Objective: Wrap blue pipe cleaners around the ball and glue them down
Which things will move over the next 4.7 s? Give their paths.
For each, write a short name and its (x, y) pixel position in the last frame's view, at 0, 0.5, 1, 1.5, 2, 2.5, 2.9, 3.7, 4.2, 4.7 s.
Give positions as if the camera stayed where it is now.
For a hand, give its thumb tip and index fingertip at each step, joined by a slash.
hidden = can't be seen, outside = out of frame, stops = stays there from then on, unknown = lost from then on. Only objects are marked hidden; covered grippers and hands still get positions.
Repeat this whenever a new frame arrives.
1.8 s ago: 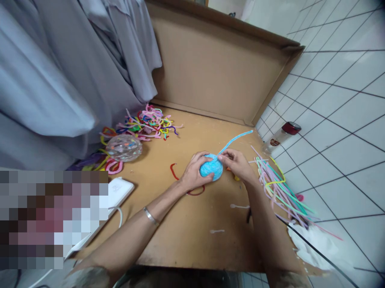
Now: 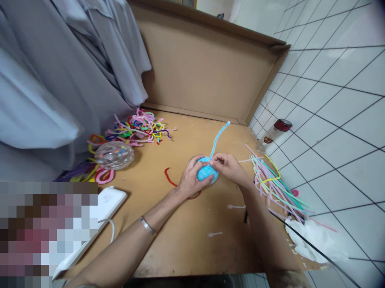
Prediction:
ball wrapped in blue pipe cleaner: (208, 171) (206, 171) (206, 172) (199, 165) (194, 161) (198, 164) (198, 166) stops
yellow hot glue gun: (231, 175) (231, 175) (231, 175) (231, 175) (224, 162) (233, 143) (220, 144) stops
left hand: (211, 177)/(208, 165) (209, 174)/(207, 164) (210, 175)/(208, 165) (199, 163)/(195, 157) (193, 159)/(189, 153) (197, 163)/(193, 156) (198, 167)/(195, 157) (200, 168)/(197, 158) stops
right hand: (209, 162)/(213, 168) (214, 160)/(207, 160) (208, 162)/(207, 166) (230, 149)/(222, 150) (224, 165)/(230, 165) (234, 149)/(240, 144) (225, 151)/(229, 146) (223, 152)/(224, 148) (224, 153)/(225, 148) (225, 154)/(226, 149)

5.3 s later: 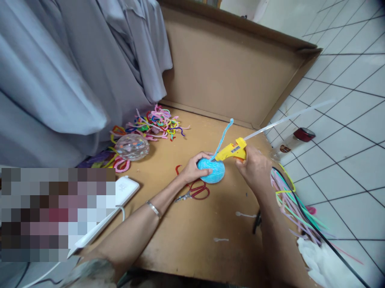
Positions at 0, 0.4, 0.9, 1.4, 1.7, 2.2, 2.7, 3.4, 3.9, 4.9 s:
yellow hot glue gun: (233, 150) (233, 150) (234, 149) (234, 150) (234, 149) (234, 150) (241, 147) (243, 162) (245, 164) (253, 172)
left hand: (213, 172)/(211, 161) (213, 172)/(211, 161) (213, 173)/(211, 161) (213, 173)/(211, 161) (213, 173)/(211, 161) (213, 173)/(211, 161) (213, 173)/(211, 161) (213, 173)/(211, 161) (216, 176)/(215, 164) (217, 178)/(217, 167)
right hand: (241, 159)/(241, 155) (240, 159)/(241, 154) (240, 159)/(241, 155) (241, 159)/(242, 155) (241, 159)/(241, 154) (240, 159)/(241, 154) (241, 155)/(245, 153) (242, 166)/(247, 166) (225, 163)/(224, 159) (221, 165)/(221, 168)

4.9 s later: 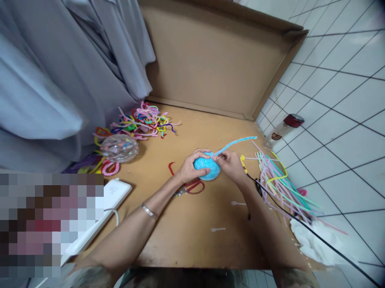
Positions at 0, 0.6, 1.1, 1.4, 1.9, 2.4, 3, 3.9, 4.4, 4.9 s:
left hand: (210, 172)/(209, 160) (206, 163)/(208, 160) (206, 162)/(207, 158) (207, 163)/(206, 158) (208, 165)/(204, 158) stops

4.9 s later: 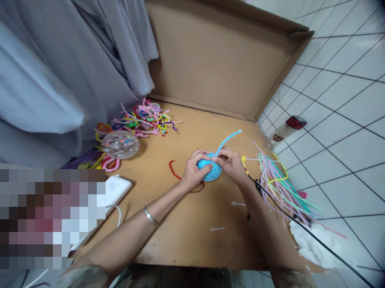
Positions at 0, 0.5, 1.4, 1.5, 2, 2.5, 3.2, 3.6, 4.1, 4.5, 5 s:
ball wrapped in blue pipe cleaner: (209, 167) (210, 166) (209, 167) (209, 167) (209, 166) (211, 165) (205, 160) (204, 159) (206, 160) stops
yellow hot glue gun: (244, 162) (244, 162) (244, 162) (244, 162) (244, 162) (244, 162) (234, 156) (236, 156) (234, 141) (229, 142) (227, 143)
left hand: (210, 165)/(210, 162) (210, 165)/(210, 162) (213, 166)/(209, 159) (213, 167)/(211, 161) (216, 174)/(212, 161) (216, 174)/(213, 161) (209, 163)/(202, 151) (207, 162)/(200, 150) (208, 165)/(203, 151) stops
right hand: (212, 158)/(215, 162) (213, 158)/(215, 162) (213, 158)/(216, 161) (212, 158)/(215, 161) (214, 157)/(217, 161) (213, 158)/(218, 161) (229, 155)/(237, 158) (237, 159)/(243, 160) (235, 149)/(239, 149) (231, 150)/(234, 149) (230, 151)/(232, 150)

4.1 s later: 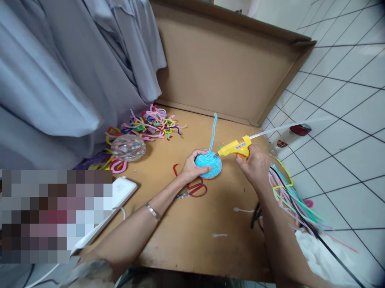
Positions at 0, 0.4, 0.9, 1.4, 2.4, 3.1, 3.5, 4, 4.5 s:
yellow hot glue gun: (237, 147) (232, 148) (231, 149) (232, 149) (231, 149) (232, 149) (232, 149) (236, 148) (237, 158)
right hand: (238, 155)/(242, 155) (234, 155)/(237, 155) (233, 156)/(235, 155) (238, 156)/(238, 155) (236, 156)/(237, 156) (238, 156)/(238, 155) (237, 156)/(237, 155) (237, 156)/(240, 156) (236, 163)/(242, 164)

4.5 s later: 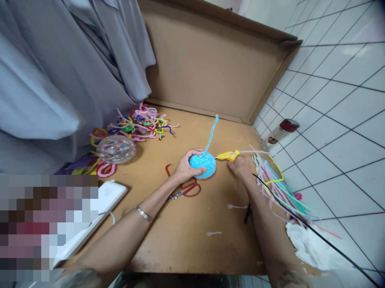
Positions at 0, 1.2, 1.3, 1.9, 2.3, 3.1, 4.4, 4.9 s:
yellow hot glue gun: (230, 156) hidden hidden hidden hidden (236, 163) hidden hidden
left hand: (206, 171)/(201, 156) (208, 177)/(207, 161) stops
right hand: (230, 161)/(235, 161) (208, 161)/(212, 163) (209, 161)/(212, 164) (206, 161)/(212, 166) (206, 162)/(211, 166) (208, 160)/(211, 165) (209, 164)/(209, 166) (210, 164)/(210, 166)

